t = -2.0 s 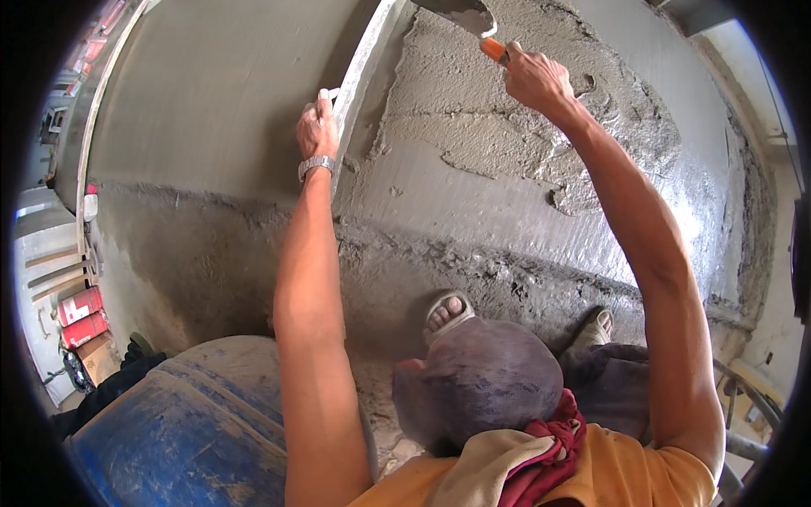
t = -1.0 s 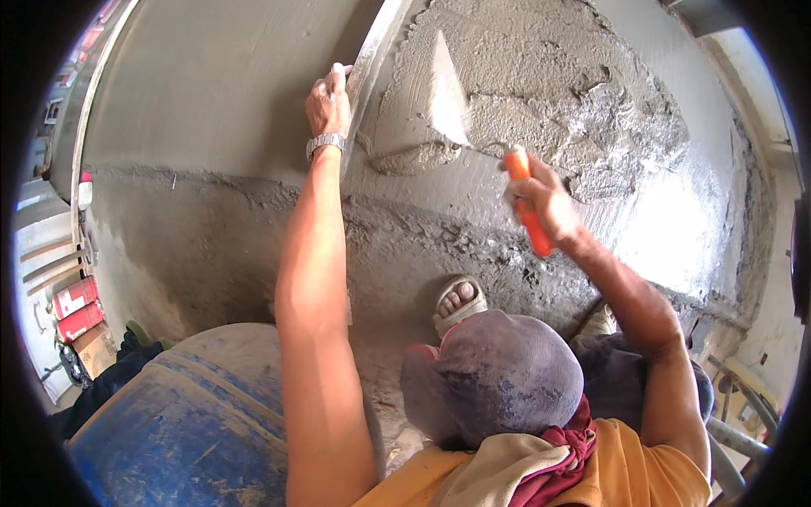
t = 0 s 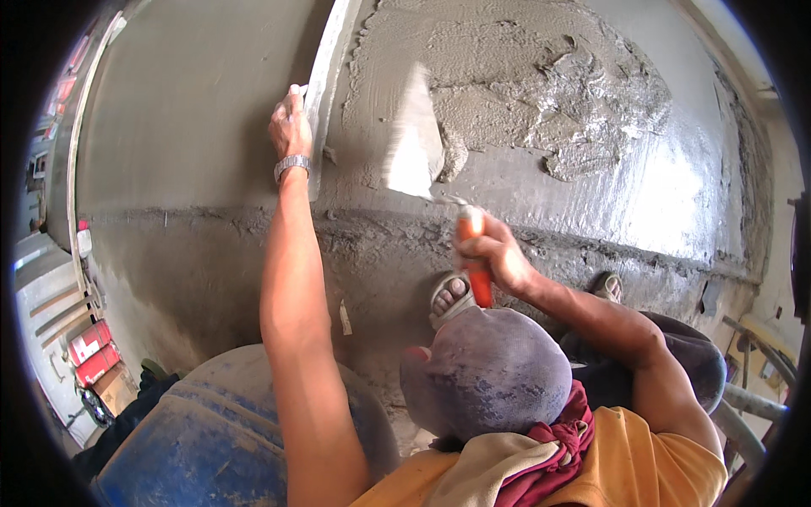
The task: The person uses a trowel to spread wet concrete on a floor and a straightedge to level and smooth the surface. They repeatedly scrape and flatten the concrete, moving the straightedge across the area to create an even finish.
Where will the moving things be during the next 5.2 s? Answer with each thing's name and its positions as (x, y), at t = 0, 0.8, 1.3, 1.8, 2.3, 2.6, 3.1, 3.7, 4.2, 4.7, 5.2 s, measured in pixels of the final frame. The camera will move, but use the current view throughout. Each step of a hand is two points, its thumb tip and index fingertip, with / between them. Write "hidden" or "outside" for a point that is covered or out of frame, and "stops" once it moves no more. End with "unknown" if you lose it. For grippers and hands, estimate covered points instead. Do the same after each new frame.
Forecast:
trowel with orange handle: (437, 193) (632, 196) (465, 148) (607, 129) (580, 32) outside outside outside outside outside outside
long metal straightedge: (324, 66) (323, 52) (328, 36) (321, 42) outside outside stops
left hand: (292, 87)/(298, 94) (287, 92)/(286, 97) (293, 90)/(290, 100) (288, 96)/(286, 104) outside outside (354, 4)/outside stops
right hand: (465, 244)/(459, 227) (622, 214)/(623, 208) (474, 145)/(462, 157) (623, 142)/(609, 141) (584, 56)/(584, 64) outside outside outside outside outside outside

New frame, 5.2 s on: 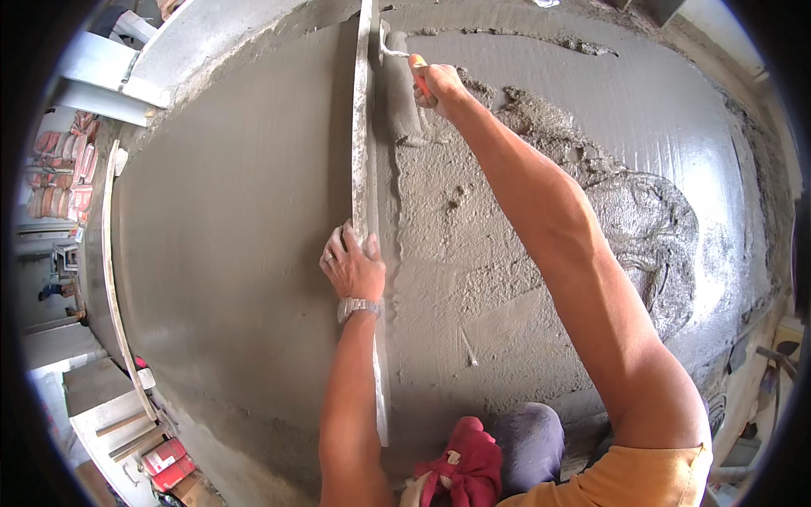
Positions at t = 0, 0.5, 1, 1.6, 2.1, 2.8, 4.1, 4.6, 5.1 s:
trowel with orange handle: (400, 55) (518, 57) (402, 100) (611, 118) (463, 161) (552, 191) (561, 271) (704, 259) (647, 209)
long metal straightedge: (361, 203) (360, 205) (362, 211) (361, 211) (356, 215) (351, 221) (356, 201) (353, 204) (416, 214)
left hand: (371, 239)/(346, 224) (371, 236)/(344, 224) (370, 234)/(344, 223) (369, 237)/(345, 225) (363, 236)/(339, 226) (356, 236)/(332, 227) (350, 229)/(332, 218) (350, 223)/(328, 206) (552, 372)/(552, 329)
right hand: (413, 70)/(415, 77) (530, 76)/(530, 83) (424, 116)/(420, 123) (614, 146)/(609, 144) (494, 196)/(487, 183) (565, 240)/(561, 228) (599, 290)/(593, 269) (712, 284)/(707, 287) (660, 232)/(656, 240)

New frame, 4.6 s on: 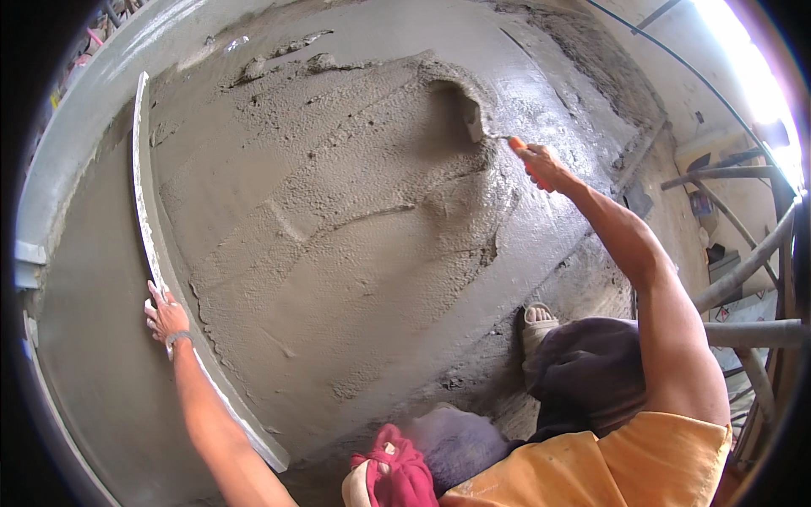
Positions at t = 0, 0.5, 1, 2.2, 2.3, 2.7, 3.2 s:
trowel with orange handle: (494, 136) (383, 132) (494, 102) (571, 128) (575, 126) (440, 247) (551, 151)
long metal straightedge: (156, 273) (165, 251) stops
left hand: (166, 290)/(149, 285) (305, 321)/(279, 281) (442, 432)/(402, 398) (393, 381)/(359, 358) (396, 378)/(362, 354) (412, 340)/(377, 318) (403, 359)/(367, 334)
right hand: (518, 150)/(520, 158) (412, 142)/(419, 153) (509, 112)/(515, 127) (578, 140)/(578, 154) (581, 142)/(580, 152) (483, 249)/(478, 247) (572, 169)/(568, 173)

